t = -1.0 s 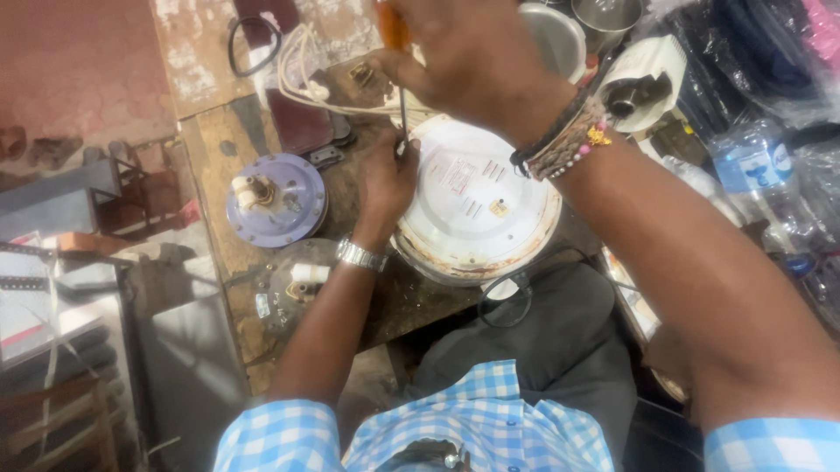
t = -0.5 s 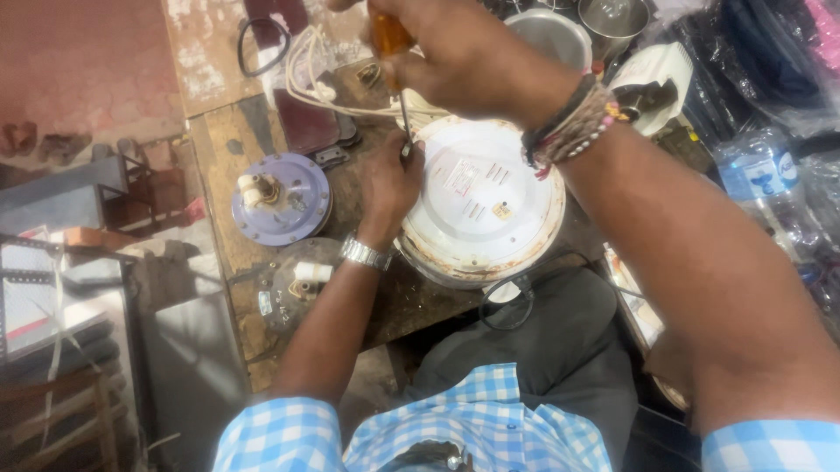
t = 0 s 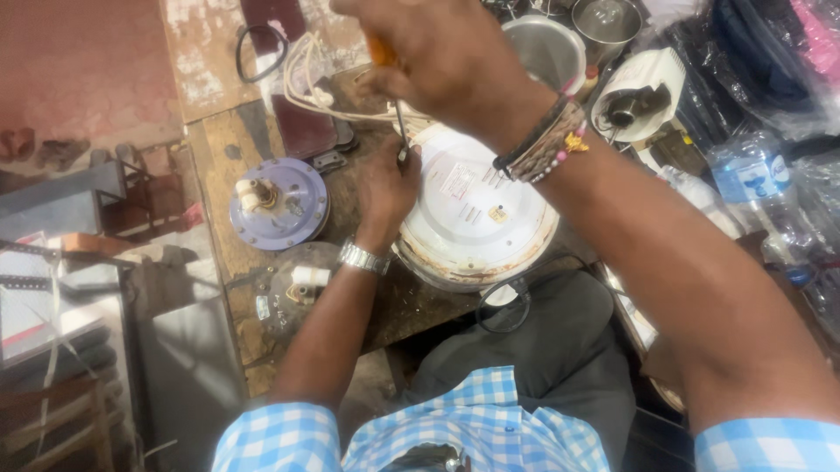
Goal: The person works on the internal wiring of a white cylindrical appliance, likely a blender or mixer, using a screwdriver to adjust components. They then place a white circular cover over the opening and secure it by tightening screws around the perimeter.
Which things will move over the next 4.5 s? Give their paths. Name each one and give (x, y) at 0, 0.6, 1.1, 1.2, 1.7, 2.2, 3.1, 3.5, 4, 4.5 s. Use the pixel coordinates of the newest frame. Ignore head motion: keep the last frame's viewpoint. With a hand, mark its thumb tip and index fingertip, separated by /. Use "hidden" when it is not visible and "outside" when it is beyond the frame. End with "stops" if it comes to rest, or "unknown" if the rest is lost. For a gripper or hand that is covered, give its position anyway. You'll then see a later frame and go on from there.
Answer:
orange-handled screwdriver: (388, 76) (391, 73) (383, 80) (381, 77) (382, 77) (389, 71) (383, 61) (500, 23) (595, 70) (597, 76)
right hand: (367, 77)/(366, 30) (381, 69)/(338, 12) (354, 79)/(338, 5) (358, 80)/(340, 7) (373, 69)/(317, 13) (371, 63)/outside (368, 53)/outside outside/(501, 17) (610, 38)/(622, 21) (600, 57)/(622, 15)

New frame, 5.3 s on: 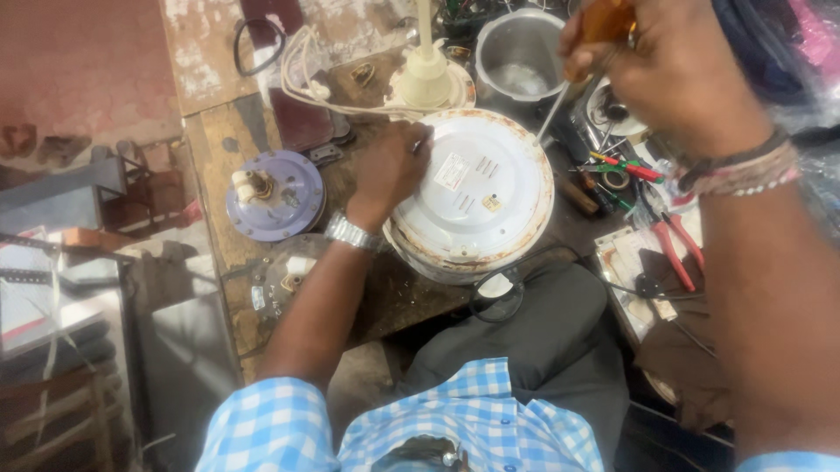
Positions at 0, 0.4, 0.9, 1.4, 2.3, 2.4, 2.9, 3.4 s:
orange-handled screwdriver: (579, 66) (571, 68) (647, 96) (588, 177) hidden hidden hidden hidden
left hand: (427, 146)/(425, 139) (489, 156)/(476, 137) (490, 159)/(477, 127) (458, 278)/(456, 227) (461, 275)/(441, 239) (443, 266)/(401, 211) (342, 188)/(366, 185) (374, 163)/(390, 150)
right hand: (571, 44)/(569, 30) (580, 49)/(584, 30) (658, 90)/(695, 66) (602, 195)/(623, 190) (553, 222)/(554, 214) (553, 219)/(552, 218) (569, 219)/(569, 210) (519, 274)/(524, 257)

